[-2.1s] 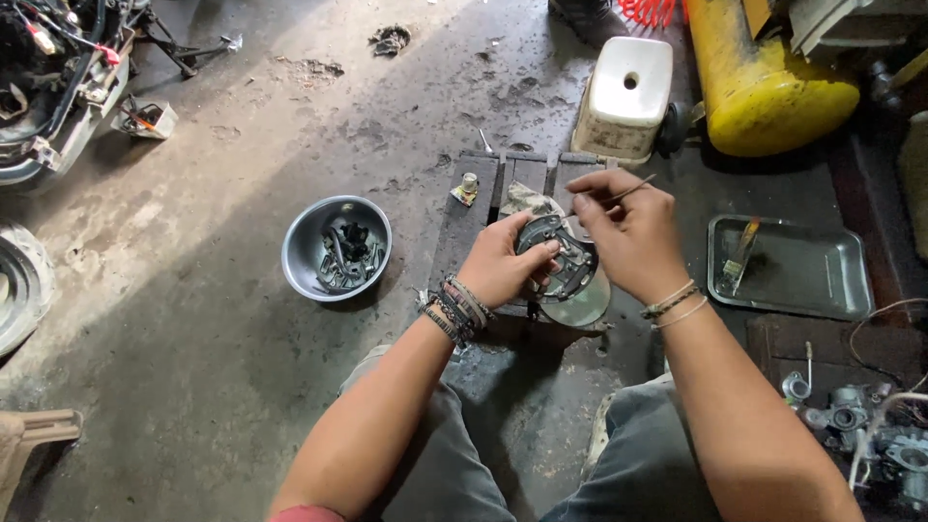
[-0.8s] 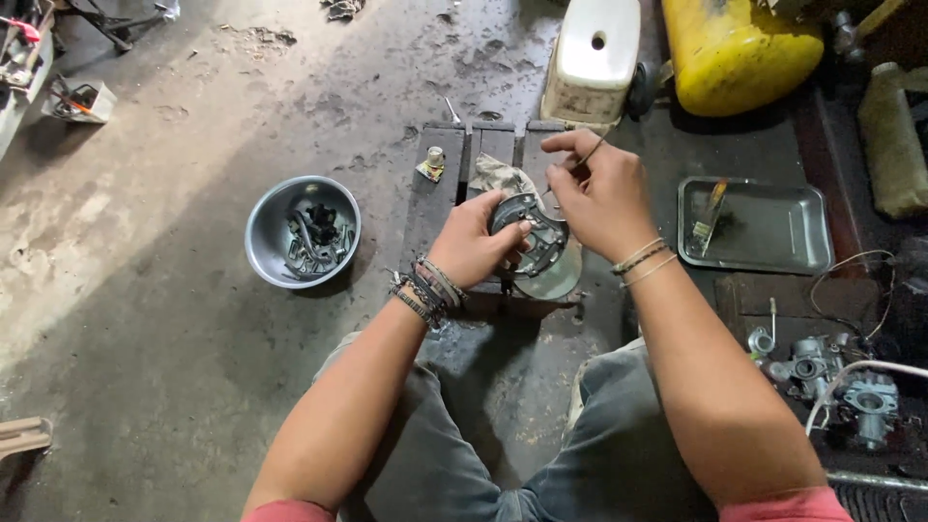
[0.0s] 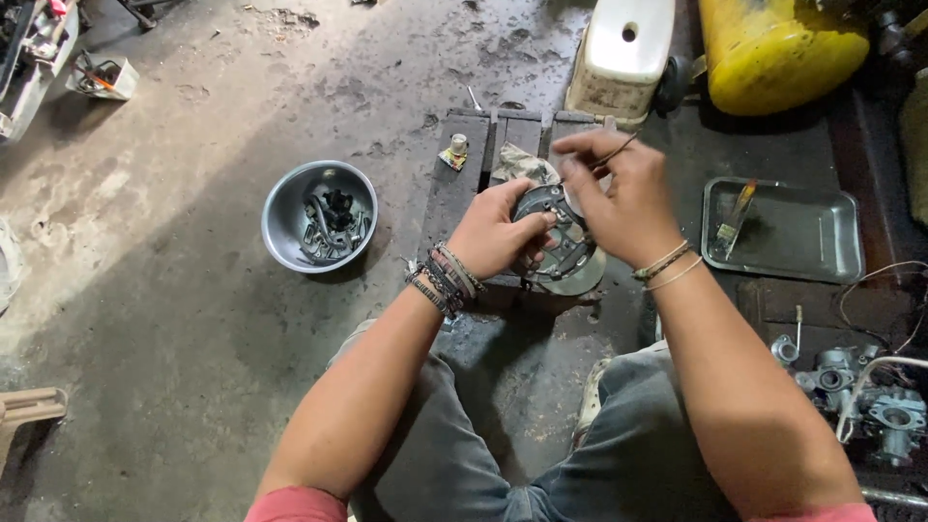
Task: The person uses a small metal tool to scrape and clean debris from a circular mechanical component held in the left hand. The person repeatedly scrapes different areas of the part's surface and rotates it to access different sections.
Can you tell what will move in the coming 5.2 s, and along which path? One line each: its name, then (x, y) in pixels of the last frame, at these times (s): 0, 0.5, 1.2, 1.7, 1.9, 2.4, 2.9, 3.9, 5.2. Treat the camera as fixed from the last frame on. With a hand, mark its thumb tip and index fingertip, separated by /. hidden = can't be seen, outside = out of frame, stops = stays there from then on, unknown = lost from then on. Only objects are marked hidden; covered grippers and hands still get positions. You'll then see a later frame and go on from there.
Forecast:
round gray metal mechanical component: (555, 232) (552, 231) (547, 223) (552, 213) (546, 214) (555, 218) (549, 228) (549, 231) (548, 242)
thin metal scraping tool: (606, 158) (618, 159) (602, 162) (628, 147) (602, 157) (625, 149) (597, 162) (604, 156) (617, 149)
left hand: (554, 218)/(556, 214) (552, 216)/(550, 211) (548, 212)/(549, 211) (552, 204)/(548, 203) (551, 206)/(545, 196) (553, 211)/(552, 207) (557, 205)/(551, 208) (555, 211)/(553, 211) (555, 226)/(557, 224)
right hand: (567, 157)/(550, 145) (575, 159)/(562, 153) (563, 167)/(549, 156) (600, 142)/(582, 133) (566, 161)/(553, 151) (598, 142)/(583, 135) (559, 164)/(548, 159) (567, 160)/(554, 156) (587, 136)/(569, 120)

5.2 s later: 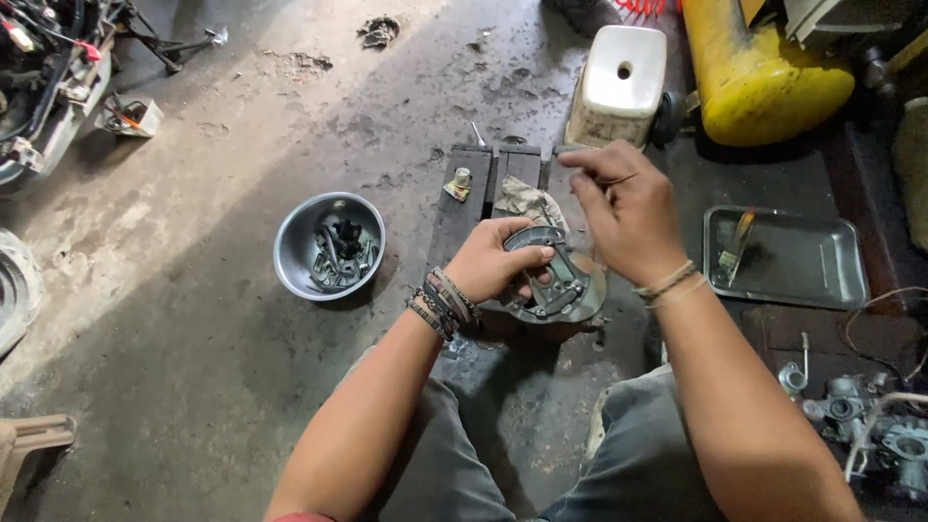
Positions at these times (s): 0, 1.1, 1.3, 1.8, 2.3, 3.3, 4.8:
round gray metal mechanical component: (545, 271) (529, 252) (526, 256) stops
thin metal scraping tool: (606, 183) (588, 208) (612, 192) (584, 204) (579, 211) (584, 205) (585, 201)
left hand: (551, 255)/(554, 253) (548, 238)/(537, 229) (544, 238)/(531, 238) (539, 243)/(533, 246) stops
right hand: (577, 172)/(559, 157) (553, 199)/(541, 189) (570, 183)/(555, 177) (549, 204)/(539, 191) (539, 212)/(526, 204) (546, 207)/(533, 197) (546, 202)/(537, 194)

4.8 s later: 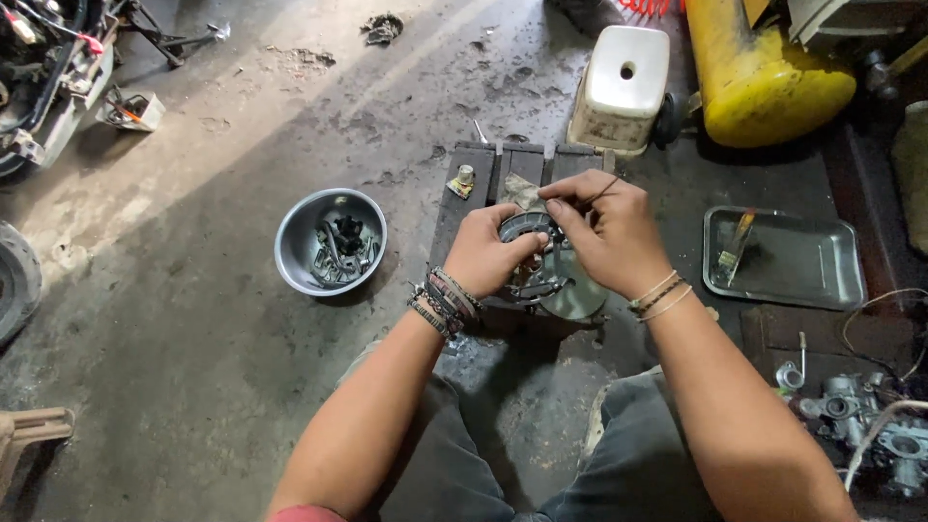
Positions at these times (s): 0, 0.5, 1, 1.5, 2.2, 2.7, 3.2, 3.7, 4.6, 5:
thin metal scraping tool: (592, 200) (601, 189) (610, 185) (614, 191) (607, 192) (623, 198) (606, 202) (607, 201) (600, 205) (602, 193)
left hand: (543, 238)/(540, 239) (544, 241)/(542, 245) (542, 239)/(540, 240) (542, 233)/(538, 234) (555, 248)/(549, 250) (552, 252)/(547, 250) (544, 234)/(543, 231) (551, 237)/(547, 240) (551, 253)/(549, 259) (547, 241)/(543, 246)
right hand: (553, 200)/(544, 192) (554, 199)/(550, 192) (572, 182)/(562, 178) (573, 186)/(567, 181) (577, 187)/(571, 177) (568, 201)/(558, 192) (567, 192)/(557, 184) (563, 198)/(550, 191) (566, 201)/(557, 188) (555, 208)/(545, 204)

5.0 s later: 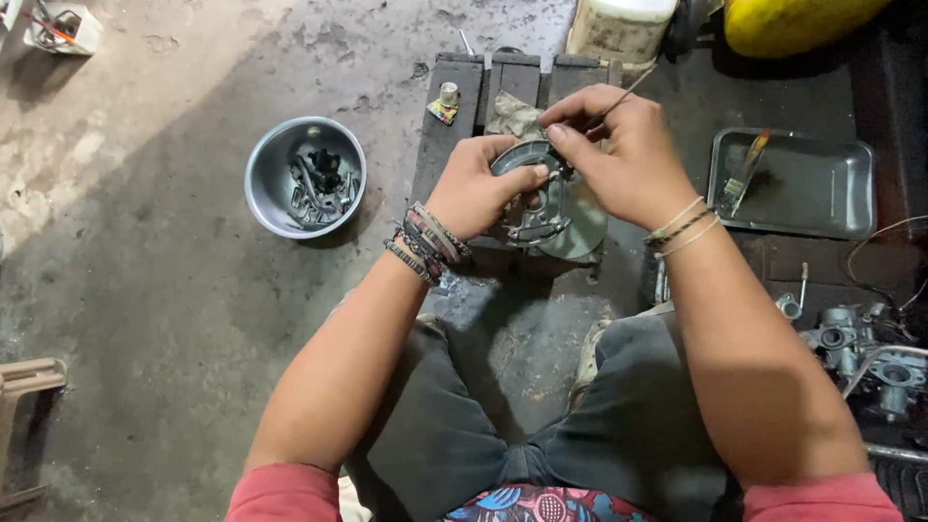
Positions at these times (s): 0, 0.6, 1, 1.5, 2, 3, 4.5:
round gray metal mechanical component: (531, 191) (559, 159) (539, 151) (533, 169) (535, 169) (530, 175) (532, 153)
thin metal scraping tool: (610, 107) (659, 81) (657, 86) (625, 104) (661, 87) (624, 106) (646, 88)
left hand: (545, 169)/(540, 175) (541, 150)/(541, 135) (514, 122)/(521, 105) (524, 135)/(531, 119) (521, 135)/(528, 122) (527, 136)/(534, 133) (519, 127)/(530, 113)
right hand: (554, 129)/(542, 123) (607, 73)/(597, 69) (598, 89)/(601, 92) (567, 108)/(578, 115) (596, 94)/(604, 103) (569, 108)/(576, 113) (582, 90)/(599, 111)

